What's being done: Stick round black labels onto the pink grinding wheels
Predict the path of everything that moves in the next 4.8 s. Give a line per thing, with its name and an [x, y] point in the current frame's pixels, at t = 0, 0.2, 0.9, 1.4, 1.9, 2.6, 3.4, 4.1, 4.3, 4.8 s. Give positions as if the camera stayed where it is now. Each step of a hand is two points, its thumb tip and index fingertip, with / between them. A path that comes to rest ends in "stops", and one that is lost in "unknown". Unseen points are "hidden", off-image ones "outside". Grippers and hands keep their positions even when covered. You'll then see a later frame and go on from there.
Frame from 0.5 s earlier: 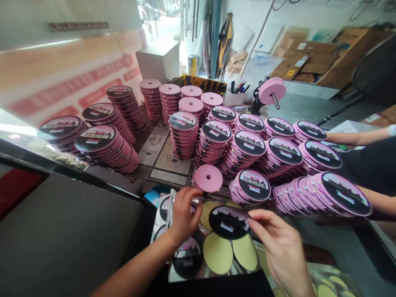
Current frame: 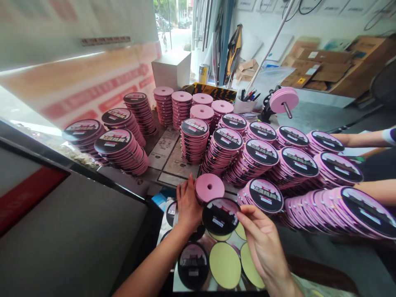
round black label: [221, 216] [210, 189] [209, 219] [212, 222] [212, 221] [212, 221] [211, 220] [219, 222] [270, 198] [271, 192]
pink grinding wheel: [209, 187] [209, 187] [209, 217] [211, 220] [211, 220] [212, 220] [211, 220] [219, 221] [269, 199] [271, 193]
left hand: [209, 200]/[191, 174] [201, 205]/[190, 177] [202, 236]/[201, 196] [204, 245]/[203, 199] [206, 239]/[202, 198] [206, 239]/[202, 198] [207, 241]/[202, 197] [215, 226]/[207, 199] [232, 230]/[222, 198] [202, 225]/[211, 212]
right hand: [238, 213]/[240, 209] [223, 188]/[227, 186] [225, 210]/[228, 207] [228, 214]/[230, 211] [227, 215]/[230, 211] [228, 215]/[230, 212] [227, 214]/[229, 212] [236, 214]/[236, 203] [282, 199]/[280, 193] [289, 214]/[286, 199]

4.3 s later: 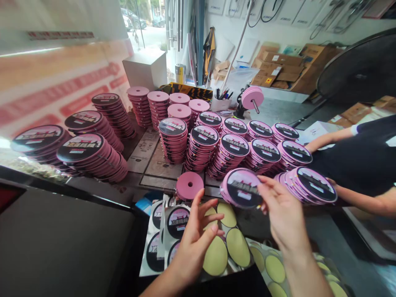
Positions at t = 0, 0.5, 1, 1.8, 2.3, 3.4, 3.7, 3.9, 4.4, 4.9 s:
round black label: hidden hidden [200, 224] [200, 224] [216, 218] [191, 194] [191, 190] [191, 209] [195, 218] [196, 219]
pink grinding wheel: [189, 184] [189, 184] [189, 184] [189, 184] [189, 184] [189, 184] [188, 194] [191, 209] [195, 218] [196, 218]
mostly used label sheet: [215, 240] [215, 240] [218, 244] [235, 242] [235, 243] [220, 243] stops
left hand: [212, 223]/[203, 195] [188, 225]/[196, 210] [206, 229]/[211, 209] [219, 225]/[219, 204] [218, 226]/[217, 205] [172, 203]/[172, 187] [179, 200]/[178, 186] [185, 215]/[179, 193] [189, 244]/[187, 199] [191, 243]/[188, 199]
right hand: [252, 187]/[251, 182] [259, 199]/[257, 187] [217, 225]/[220, 207] [225, 213]/[222, 208] [224, 216]/[219, 211] [205, 193]/[209, 190] [203, 190]/[205, 189] [206, 205]/[209, 201] [209, 212]/[212, 208] [208, 213]/[212, 209]

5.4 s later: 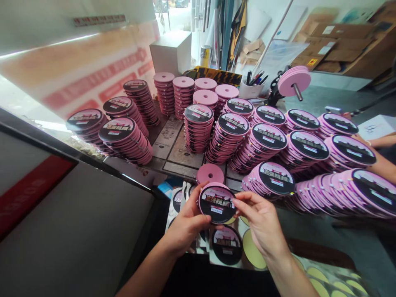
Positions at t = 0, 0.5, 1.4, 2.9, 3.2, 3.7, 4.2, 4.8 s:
round black label: [217, 204] [219, 202] [282, 173] stops
pink grinding wheel: [217, 204] [219, 203] [282, 174] stops
round black label: [227, 245] [227, 245] [227, 245] [232, 235] [233, 241] [231, 237] stops
mostly used label sheet: [239, 233] [239, 233] [239, 233] [244, 222] [244, 226] [241, 223] stops
left hand: [215, 219]/[210, 183] [216, 217]/[212, 185] [214, 215]/[212, 198] [233, 214]/[232, 216] [233, 214]/[234, 218] [231, 213]/[227, 222] [229, 214]/[227, 216] [231, 215]/[228, 216]
right hand: [232, 200]/[235, 197] [233, 197]/[235, 193] [281, 220]/[277, 211] [243, 227]/[238, 224] [242, 233]/[236, 226] [240, 233]/[235, 230] [236, 225]/[238, 230] [240, 228]/[235, 228]

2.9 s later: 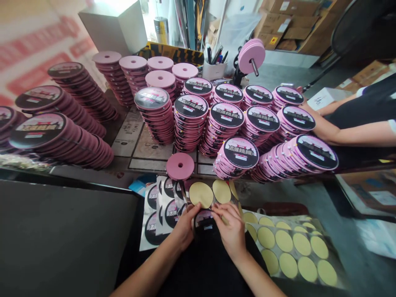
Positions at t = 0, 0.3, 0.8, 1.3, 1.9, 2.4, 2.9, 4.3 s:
round black label: [205, 223] [205, 228] [203, 225] [204, 224] [204, 223] [174, 186] [171, 191] [180, 204]
pink grinding wheel: [180, 165] [180, 165] [180, 165] [180, 165] [180, 165] [180, 165] [181, 188] [188, 201]
mostly used label sheet: [213, 208] [213, 212] [211, 210] [211, 209] [211, 209] [207, 220] stops
left hand: [203, 203]/[204, 204] [203, 203]/[205, 206] [201, 202]/[200, 211] [201, 204]/[200, 205] [202, 203]/[201, 205] [169, 191]/[161, 175] [168, 195]/[166, 176] [178, 220]/[173, 184]
right hand: [215, 212]/[210, 211] [214, 218]/[209, 213] [213, 218]/[208, 216] [208, 212]/[211, 215] [212, 214]/[208, 214] [196, 179]/[197, 177] [188, 180]/[193, 177] [194, 192]/[198, 189]

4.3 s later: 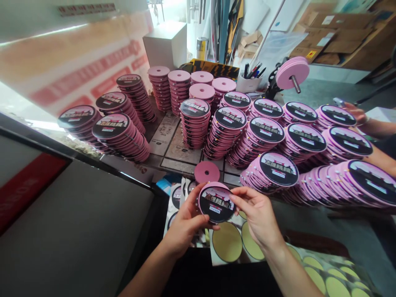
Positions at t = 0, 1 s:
round black label: [217, 203] [293, 162]
pink grinding wheel: [216, 203] [289, 163]
left hand: [213, 218]/[207, 184] [212, 206]/[206, 190]
right hand: [229, 195]/[231, 193] [313, 158]/[309, 154]

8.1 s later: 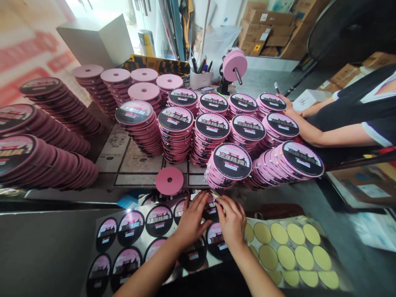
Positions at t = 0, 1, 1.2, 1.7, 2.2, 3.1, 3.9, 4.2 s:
round black label: [211, 208] [151, 217] [157, 223] [158, 230] [159, 232] [158, 232] [158, 229] [159, 223]
pink grinding wheel: [170, 180] [167, 206] [174, 209] [180, 213] [179, 215] [180, 215] [180, 214] [178, 212]
full sheet of black labels: [162, 239] [139, 261] stops
left hand: [206, 221]/[209, 194] [168, 224]/[155, 193] [168, 228]/[158, 195] [169, 232]/[166, 196] [171, 243]/[166, 197] [174, 241]/[167, 196] [174, 239]/[166, 197] [171, 236]/[163, 202]
right hand: [219, 203]/[215, 199] [183, 206]/[189, 199] [187, 208]/[193, 202] [190, 214]/[195, 207] [190, 215]/[195, 209] [189, 215]/[196, 209] [190, 212]/[195, 210] [188, 210]/[191, 200]

